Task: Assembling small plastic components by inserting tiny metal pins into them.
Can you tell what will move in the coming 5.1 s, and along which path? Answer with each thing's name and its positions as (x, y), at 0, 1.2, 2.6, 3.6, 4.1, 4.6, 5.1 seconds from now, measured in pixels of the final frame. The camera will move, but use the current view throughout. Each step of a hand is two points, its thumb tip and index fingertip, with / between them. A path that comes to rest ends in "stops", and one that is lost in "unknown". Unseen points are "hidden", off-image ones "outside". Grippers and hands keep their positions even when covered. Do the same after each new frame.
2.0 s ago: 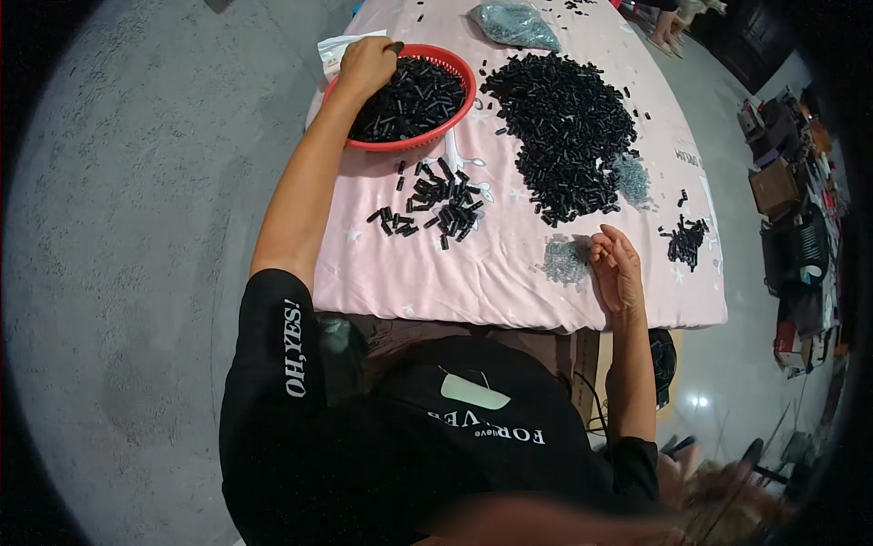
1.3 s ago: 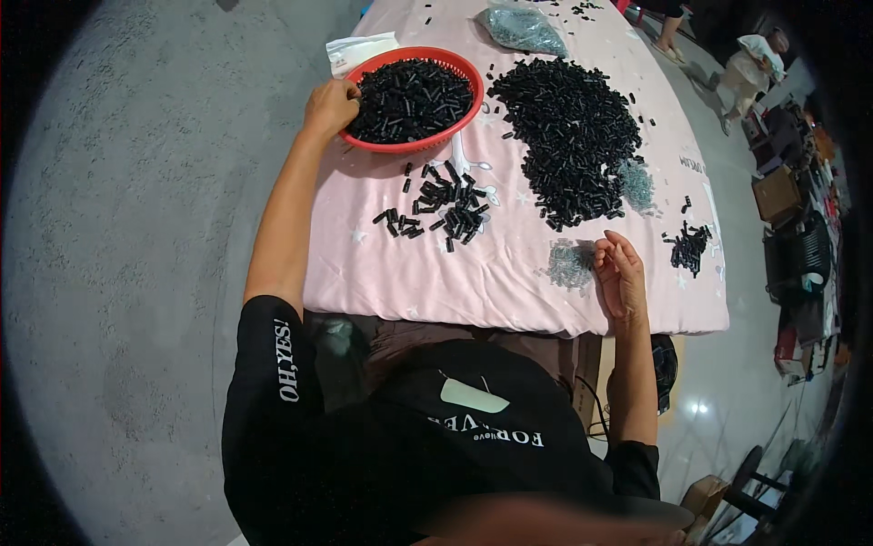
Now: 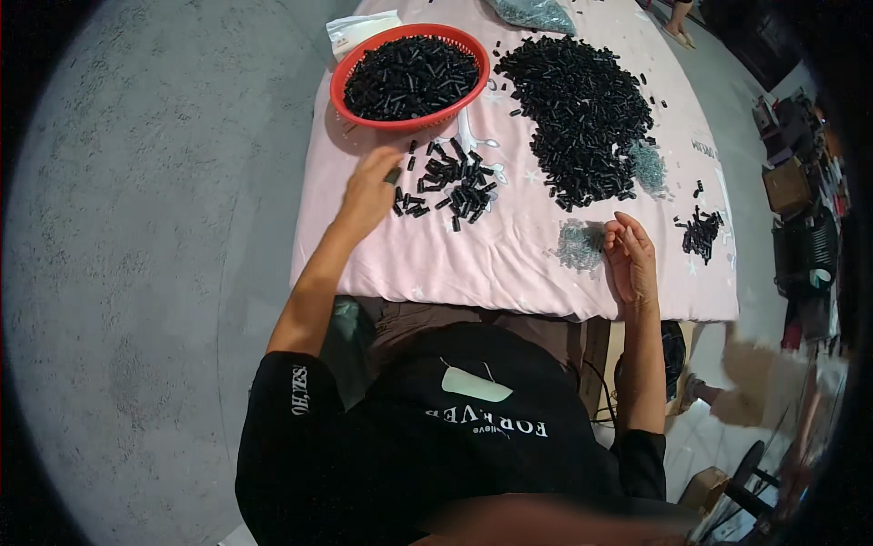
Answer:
handful of black plastic tubes: (460, 172) (445, 163) (446, 160) hidden hidden hidden hidden
left hand: (386, 178)/(397, 157) (468, 175)/(459, 142) (451, 165)/(457, 156) (488, 146)/(492, 143) (439, 162)/(445, 152) (454, 210)/(433, 156) (449, 197)/(455, 179)

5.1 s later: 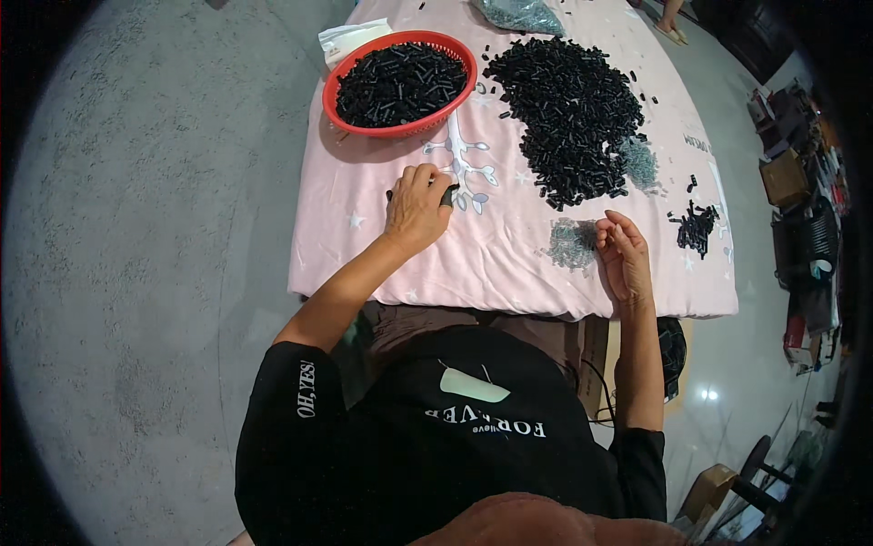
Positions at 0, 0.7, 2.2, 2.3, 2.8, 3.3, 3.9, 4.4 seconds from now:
handful of black plastic tubes: (434, 191) (426, 169) hidden hidden hidden hidden hidden hidden
handful of black plastic tubes: hidden (438, 198) (418, 198) (410, 196) (411, 199) (401, 69) hidden hidden
left hand: (443, 200)/(448, 182) (441, 163)/(442, 161) (425, 207)/(422, 191) (421, 203)/(420, 188) (427, 198)/(419, 195) (407, 65)/(406, 65) (387, 187)/(384, 183) (409, 216)/(416, 208)

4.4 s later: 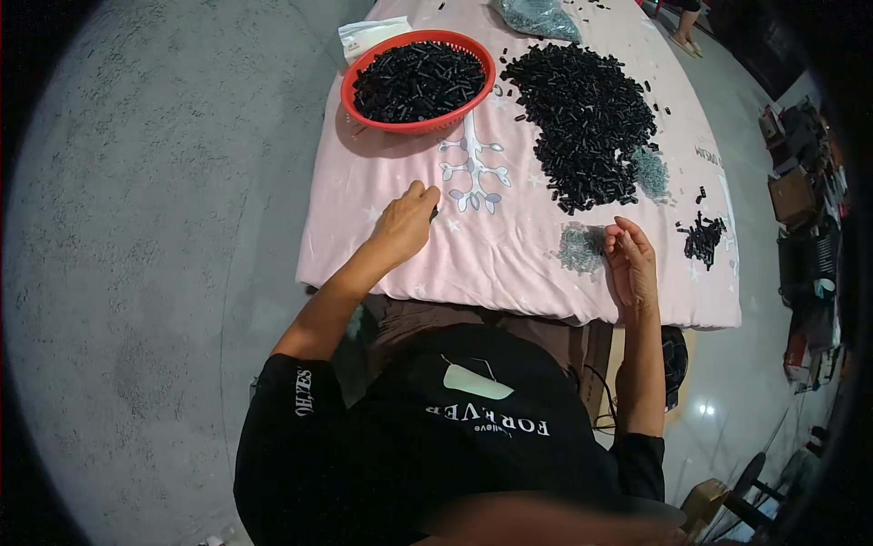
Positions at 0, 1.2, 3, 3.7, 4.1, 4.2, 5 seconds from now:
small black plastic tube: hidden hidden hidden (549, 219) (549, 215) (550, 212) (580, 224)
left hand: (421, 212)/(429, 205) (412, 197)/(419, 188) (530, 213)/(540, 208) (539, 223)/(548, 212) (536, 221)/(555, 209) (539, 218)/(558, 206) (571, 227)/(581, 218)

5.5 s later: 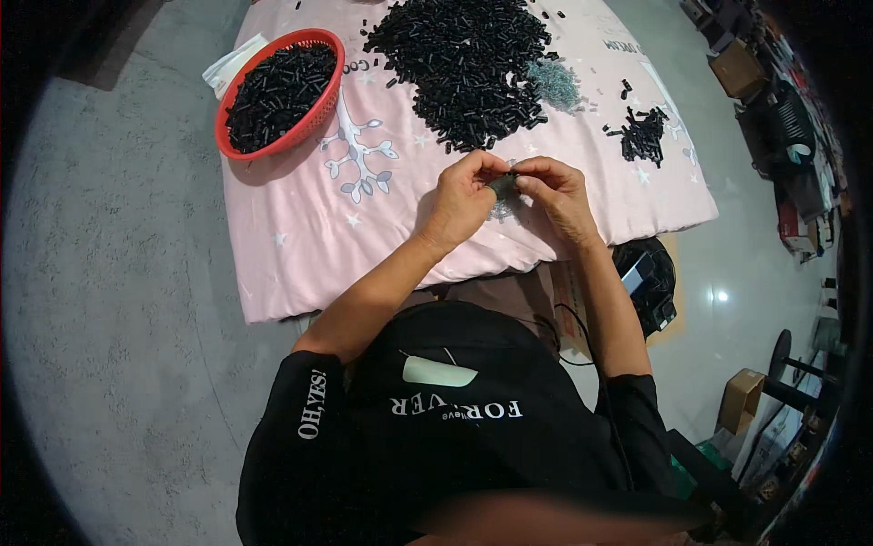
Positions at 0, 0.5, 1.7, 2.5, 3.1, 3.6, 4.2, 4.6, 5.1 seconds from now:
small black plastic cap: hidden hidden (452, 164) (461, 174) (506, 171) (509, 174) (451, 168) (488, 171) (510, 177)
left hand: (500, 185)/(506, 171) (455, 159)/(470, 153) (441, 176)/(445, 165) (447, 183)/(460, 175) (486, 179)/(499, 165) (488, 180)/(501, 169) (437, 172)/(445, 162) (466, 180)/(477, 166) (487, 185)/(505, 173)

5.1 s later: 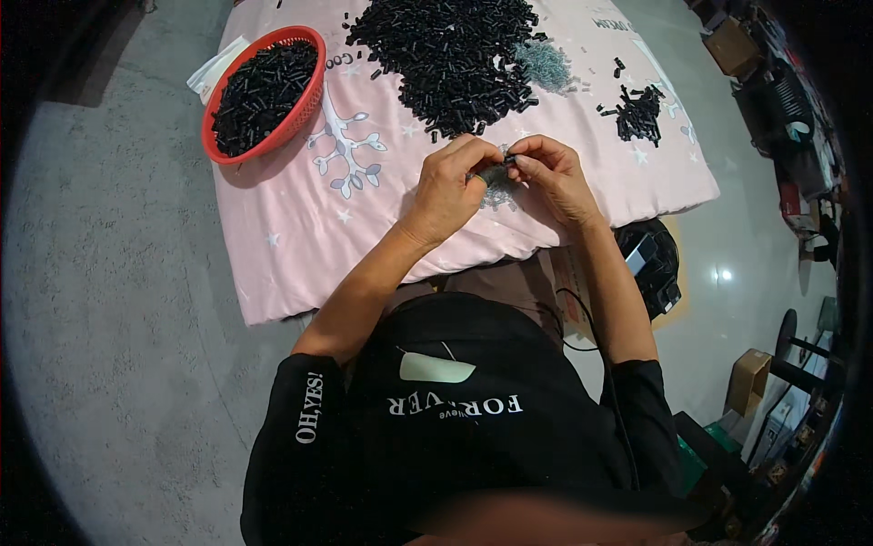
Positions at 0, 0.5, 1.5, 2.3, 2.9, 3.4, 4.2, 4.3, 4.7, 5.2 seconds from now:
small black plastic tube: (510, 160) (509, 163) (510, 159) (514, 167) (510, 164) (366, 173) stops
small black plastic tube: hidden hidden hidden hidden hidden hidden (450, 126) (453, 130) (481, 146) (505, 161)
left hand: (478, 172)/(495, 159) (478, 175)/(492, 164) (502, 174)/(501, 162) (501, 179)/(524, 157) (494, 174)/(514, 155) (368, 181)/(369, 162) (434, 139)/(451, 121) (433, 143)/(449, 124) (463, 156)/(472, 140) (489, 170)/(500, 153)

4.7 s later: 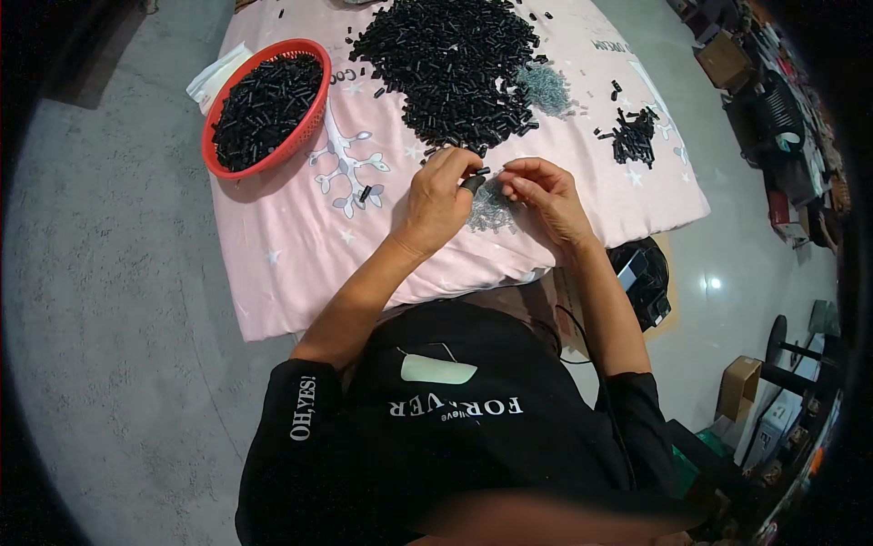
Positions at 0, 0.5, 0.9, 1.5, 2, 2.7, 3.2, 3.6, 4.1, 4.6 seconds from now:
small black plastic tube: (483, 171) (507, 186) (509, 185) (507, 185) (507, 186) (514, 178) (514, 179) (511, 178) (510, 182) (508, 185)
small black plastic cap: hidden hidden hidden hidden hidden hidden hidden (449, 211) (453, 217) (495, 188)
left hand: (465, 180)/(475, 165) (490, 194)/(502, 178) (486, 197)/(499, 183) (481, 197)/(495, 181) (458, 184)/(467, 170) (444, 172)/(456, 160) (440, 188)/(452, 173) (440, 213)/(448, 206) (439, 220)/(449, 212) (467, 198)/(484, 182)

